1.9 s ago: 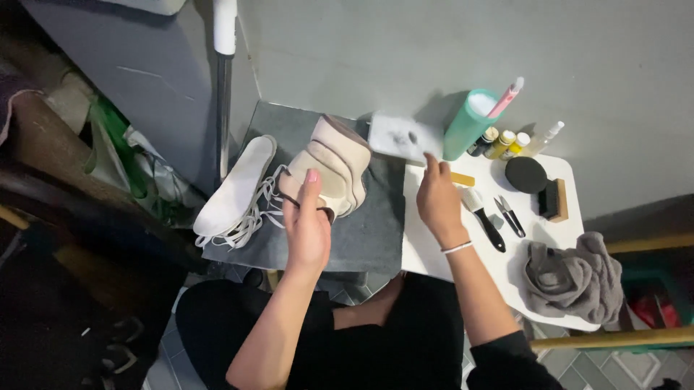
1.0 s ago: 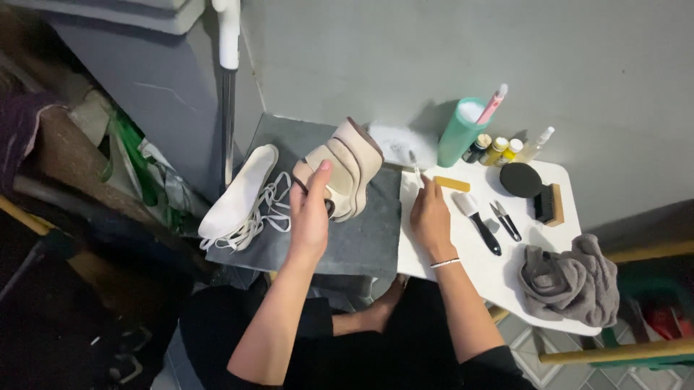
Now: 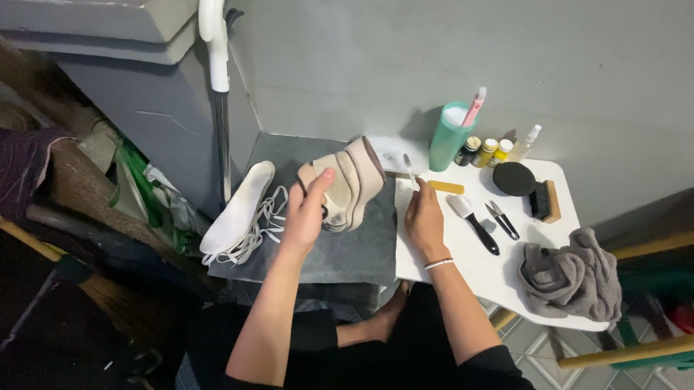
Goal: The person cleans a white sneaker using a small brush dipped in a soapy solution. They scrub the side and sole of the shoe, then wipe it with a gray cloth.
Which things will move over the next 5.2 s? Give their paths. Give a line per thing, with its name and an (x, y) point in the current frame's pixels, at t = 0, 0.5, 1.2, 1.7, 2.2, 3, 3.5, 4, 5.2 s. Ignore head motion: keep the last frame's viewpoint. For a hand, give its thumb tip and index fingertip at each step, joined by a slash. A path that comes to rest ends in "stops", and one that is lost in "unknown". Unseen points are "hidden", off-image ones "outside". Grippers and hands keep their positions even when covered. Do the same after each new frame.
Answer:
beige-white sneaker: (343, 184) (355, 210) (360, 209) (364, 208) (359, 214) (364, 210) (360, 210) (362, 205) (367, 202)
small clear toothbrush: (412, 175) (424, 206) (384, 217) (390, 217) (381, 199) (386, 208) (379, 205) (379, 199) (384, 210)
left hand: (344, 155)/(333, 172) (344, 214)/(350, 204) (350, 216)/(353, 204) (356, 216)/(359, 206) (364, 219)/(366, 216) (361, 206)/(368, 209) (358, 207)/(367, 209) (355, 204)/(365, 206) (358, 208)/(364, 199)
right hand: (415, 195)/(415, 177) (434, 239)/(434, 214) (398, 252)/(390, 226) (412, 254)/(402, 229) (399, 220)/(396, 213) (409, 222)/(408, 240) (402, 220)/(397, 233) (400, 219)/(390, 216) (397, 250)/(389, 219)

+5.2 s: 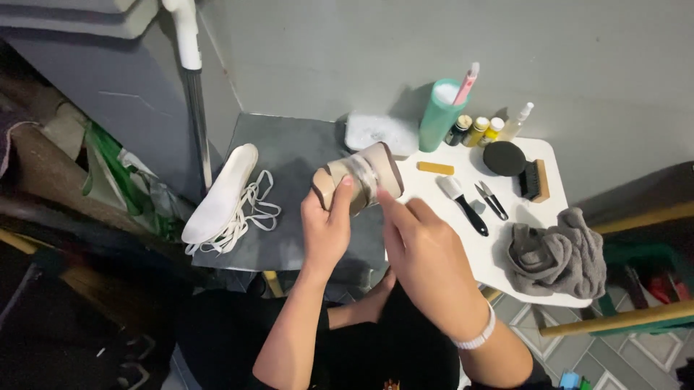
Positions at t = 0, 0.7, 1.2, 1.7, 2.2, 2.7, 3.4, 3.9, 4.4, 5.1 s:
beige-white sneaker: (357, 178) (355, 179) (347, 177) (350, 177) (345, 179) (349, 181) (350, 178) (351, 174) (347, 175) (340, 169)
small clear toothbrush: (374, 185) (376, 180) (374, 198) (373, 193) (368, 193) (374, 207) (372, 205) (368, 187) (372, 202) (364, 192)
left hand: (347, 184)/(353, 175) (345, 177)/(349, 172) (332, 176)/(337, 168) (337, 179)/(343, 175) (332, 176)/(341, 173) (336, 176)/(342, 174) (339, 180)/(344, 174) (339, 175)/(345, 169) (332, 172)/(341, 169) (325, 159)/(333, 157)
right hand: (388, 226)/(380, 194) (391, 204)/(381, 199) (392, 241)/(386, 216) (386, 225)/(383, 216) (381, 219)/(376, 217) (388, 234)/(381, 229) (386, 244)/(381, 223) (378, 210)/(373, 207) (386, 227)/(382, 230) (375, 214)/(376, 224)

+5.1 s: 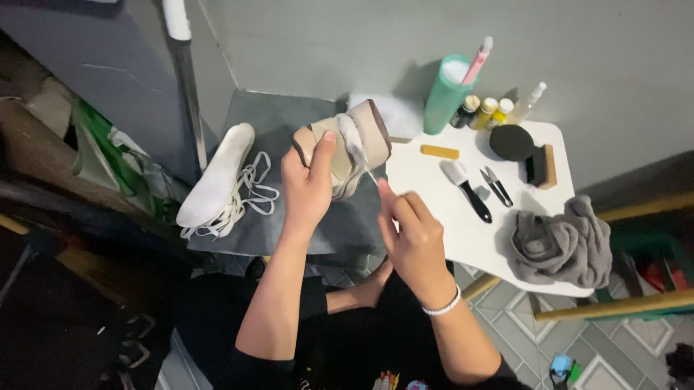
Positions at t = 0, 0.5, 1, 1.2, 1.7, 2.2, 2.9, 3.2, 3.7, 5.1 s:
beige-white sneaker: (344, 147) (340, 141) (338, 134) (338, 134) (336, 131) (332, 131) (332, 134) (335, 133) (337, 134) (342, 135)
small clear toothbrush: (370, 173) (365, 167) (358, 150) (361, 168) (357, 164) (357, 147) (356, 158) (351, 134) (355, 140) (364, 145)
left hand: (327, 135)/(336, 133) (328, 122)/(333, 122) (321, 115)/(327, 118) (316, 114)/(326, 117) (320, 109)/(327, 111) (315, 108)/(321, 111) (316, 109)/(323, 111) (318, 109)/(325, 112) (320, 111)/(328, 115) (321, 114)/(331, 118)
right hand: (382, 197)/(382, 208) (373, 195)/(370, 192) (369, 180)/(363, 161) (366, 197)/(363, 183) (363, 193)/(359, 175) (364, 177)/(359, 159) (362, 186)/(355, 169) (363, 163)/(356, 149) (362, 164)/(355, 150) (371, 167)/(363, 158)

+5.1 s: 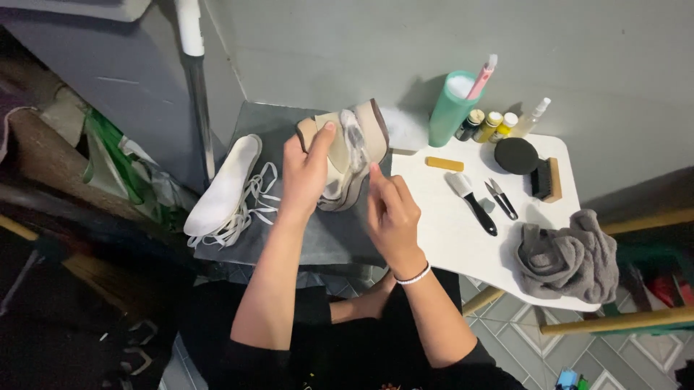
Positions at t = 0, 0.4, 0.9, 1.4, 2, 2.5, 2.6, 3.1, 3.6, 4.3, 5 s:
beige-white sneaker: (346, 149) (321, 146) (312, 139) (315, 140) (315, 140) (317, 140) (314, 137) (321, 138) (324, 141) (333, 150) (333, 152)
small clear toothbrush: (367, 158) (346, 178) (334, 176) (337, 188) (337, 188) (339, 190) (337, 181) (346, 170) (346, 169) (361, 166) (358, 184)
left hand: (326, 129)/(335, 133) (302, 120)/(305, 119) (295, 112)/(289, 112) (301, 105)/(286, 110) (301, 100)/(283, 106) (309, 94)/(284, 105) (287, 110)/(298, 106) (294, 107)/(306, 107) (317, 97)/(306, 106) (329, 108)/(316, 115) (328, 111)/(316, 118)
right hand: (373, 180)/(365, 171) (352, 202)/(344, 196) (341, 197)/(333, 195) (345, 210)/(338, 201) (351, 210)/(342, 201) (355, 211)/(345, 201) (357, 198)/(343, 187) (381, 181)/(359, 174) (383, 180)/(365, 174) (398, 174)/(380, 170) (391, 198)/(374, 190)

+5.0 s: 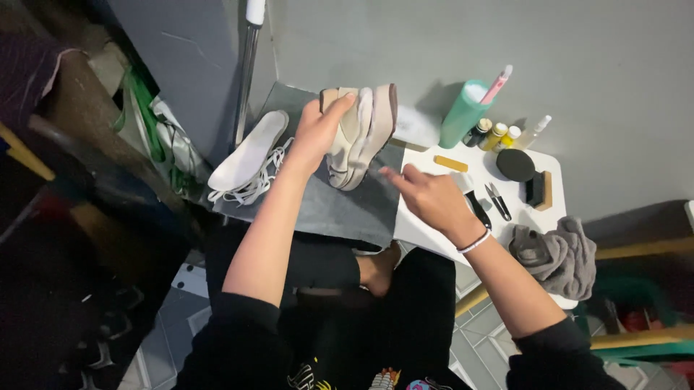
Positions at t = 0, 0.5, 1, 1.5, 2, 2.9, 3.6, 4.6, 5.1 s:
beige-white sneaker: (359, 132) (359, 136) (363, 141) (372, 138) (381, 135) (387, 135) (381, 127) (384, 131) (394, 142)
small clear toothbrush: (375, 167) (374, 165) (391, 156) (407, 148) (415, 150) (411, 168) (403, 161) (438, 188) (594, 254)
left hand: (365, 91)/(346, 101) (362, 98)/(345, 107) (373, 104)/(348, 112) (366, 115)/(367, 129) (371, 125)/(375, 130) (378, 134)/(381, 135) (372, 119)/(375, 128) (374, 123)/(374, 127) (388, 136)/(384, 137)
right hand: (404, 184)/(388, 175) (406, 180)/(392, 170) (421, 170)/(405, 165) (440, 165)/(424, 159) (445, 163)/(430, 159) (418, 189)/(420, 196) (408, 175)/(406, 187) (423, 201)/(441, 201) (549, 252)/(587, 263)

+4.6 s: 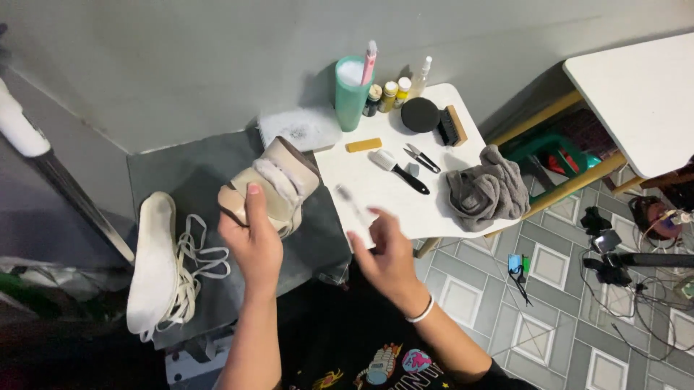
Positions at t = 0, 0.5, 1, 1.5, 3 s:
beige-white sneaker: (271, 186) (288, 188) (302, 174) (313, 177) (247, 224)
small clear toothbrush: (357, 210) (507, 177) (496, 190) (492, 175) (465, 218)
left hand: (255, 189)/(258, 185) (279, 189)/(275, 186) (291, 173)/(289, 170) (296, 163)/(297, 171) (242, 244)/(248, 242)
right hand: (349, 231)/(366, 221) (473, 191)/(505, 187) (504, 208)/(503, 195) (497, 195)/(497, 188) (445, 206)/(471, 202)

